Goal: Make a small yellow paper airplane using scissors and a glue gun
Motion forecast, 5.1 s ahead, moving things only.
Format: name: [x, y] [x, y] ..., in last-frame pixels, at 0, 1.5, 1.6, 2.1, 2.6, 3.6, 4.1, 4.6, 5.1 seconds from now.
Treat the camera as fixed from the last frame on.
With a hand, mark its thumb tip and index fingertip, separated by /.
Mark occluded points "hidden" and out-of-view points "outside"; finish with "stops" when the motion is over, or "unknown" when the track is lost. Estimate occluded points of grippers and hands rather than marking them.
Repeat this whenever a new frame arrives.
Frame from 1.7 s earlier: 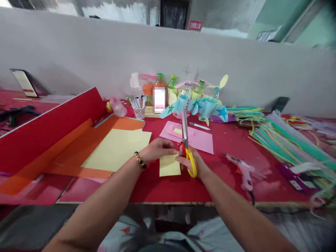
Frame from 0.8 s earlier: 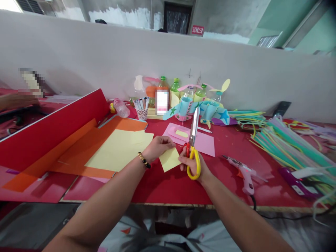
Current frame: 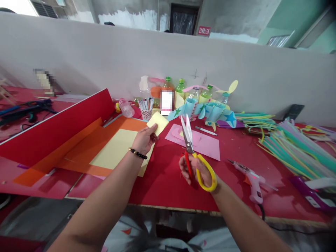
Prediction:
small yellow paper square: [158, 124] [166, 128] [166, 128] [166, 128] [166, 129] [172, 133] [172, 134] [174, 136] [167, 131]
left hand: [159, 125]/[153, 131] [164, 130]/[162, 135] [165, 130]/[163, 134] [165, 131]/[162, 135] [165, 130]/[162, 135] [172, 136]/[167, 141] [172, 135]/[167, 141] [174, 139]/[170, 143] [168, 133]/[162, 139]
right hand: [196, 160]/[183, 164] [201, 153]/[184, 173] [200, 154]/[184, 173] [202, 150]/[188, 171] [203, 150]/[190, 172] [207, 150]/[189, 171] [206, 150]/[190, 172] [207, 149]/[192, 170] [188, 160]/[190, 168]

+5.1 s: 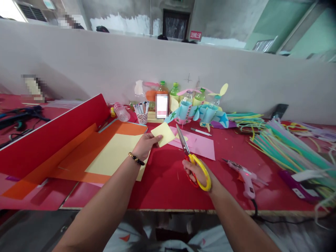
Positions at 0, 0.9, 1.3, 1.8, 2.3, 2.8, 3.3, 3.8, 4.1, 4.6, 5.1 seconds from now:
scissors with red and yellow handles: [188, 155] [186, 177] stops
small yellow paper square: [163, 134] [163, 139] [165, 140] [164, 140] [167, 142] [168, 143] [174, 138] [194, 140] [199, 141] [196, 144] [196, 144]
left hand: [164, 136]/[159, 142] [165, 142]/[158, 144] [167, 142]/[159, 145] [165, 142]/[158, 147] [168, 143]/[162, 147] [169, 143]/[164, 150] [177, 141]/[173, 140] [194, 142]/[191, 137] [199, 142]/[196, 138] [196, 137]/[194, 125] [140, 150]/[138, 140]
right hand: [184, 161]/[186, 169] [195, 189]/[195, 178] [200, 188]/[198, 185] [203, 188]/[200, 187] [203, 190]/[199, 186] stops

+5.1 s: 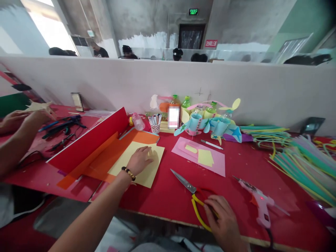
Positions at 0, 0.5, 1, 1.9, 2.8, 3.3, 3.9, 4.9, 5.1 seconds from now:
scissors with red and yellow handles: [194, 190] [194, 190] [207, 190] [213, 188] stops
large yellow paper sheet: [137, 162] [137, 162] [137, 162] [137, 162] [161, 171] [180, 189] [180, 185] stops
left hand: [152, 159]/[151, 149] [156, 157]/[153, 154] [153, 154]/[155, 155] [144, 182]/[150, 179] [172, 211]/[170, 185] [163, 215]/[167, 214] [163, 206]/[160, 210] [165, 203]/[160, 205] [164, 203]/[160, 205]
right hand: [208, 207]/[205, 204] [208, 206]/[205, 205] [217, 204]/[216, 202] [189, 223]/[186, 206] [189, 223]/[185, 209] [197, 229]/[194, 213] [199, 215]/[200, 222] [197, 211]/[199, 216] [197, 211]/[199, 216]

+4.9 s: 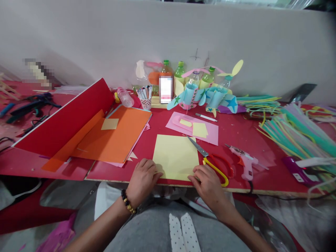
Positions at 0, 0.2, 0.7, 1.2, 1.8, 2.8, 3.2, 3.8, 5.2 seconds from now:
left hand: [161, 172]/[157, 175] [161, 173]/[157, 175] [158, 172]/[158, 168] [174, 189]/[182, 179] [175, 189]/[182, 180] [158, 189]/[164, 177] [161, 190]/[165, 178] [166, 189]/[171, 180] [155, 187]/[162, 178]
right hand: [191, 175]/[193, 179] [192, 175]/[193, 179] [191, 176]/[193, 178] [192, 176]/[191, 178] [189, 195]/[180, 183] [182, 198]/[178, 179] [185, 199]/[182, 180] [177, 196]/[174, 180] [192, 192]/[188, 178]

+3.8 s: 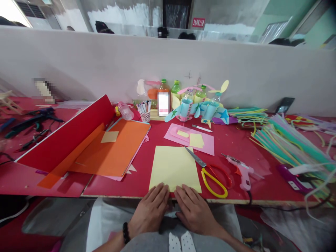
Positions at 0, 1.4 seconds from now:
left hand: [165, 204]/[171, 193] [154, 202]/[162, 191]
right hand: [177, 211]/[174, 193] [192, 206]/[187, 190]

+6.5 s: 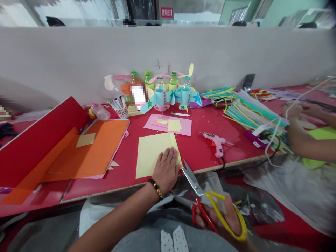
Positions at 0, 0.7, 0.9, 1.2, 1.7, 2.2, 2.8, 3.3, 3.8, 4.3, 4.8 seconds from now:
scissors with red and yellow handles: [201, 193] [197, 189] [194, 185] [194, 182] [192, 179] [190, 176] [189, 178] [191, 180] [190, 177] [191, 182] [191, 178]
large yellow paper sheet: [157, 154] [158, 155] [158, 155] [157, 155] [157, 156] [157, 158] [157, 161] [159, 164] [158, 167] [159, 172] [159, 173]
right hand: [227, 196]/[201, 218] [223, 193]/[194, 207] [220, 192]/[191, 203] [220, 189]/[192, 201] unknown

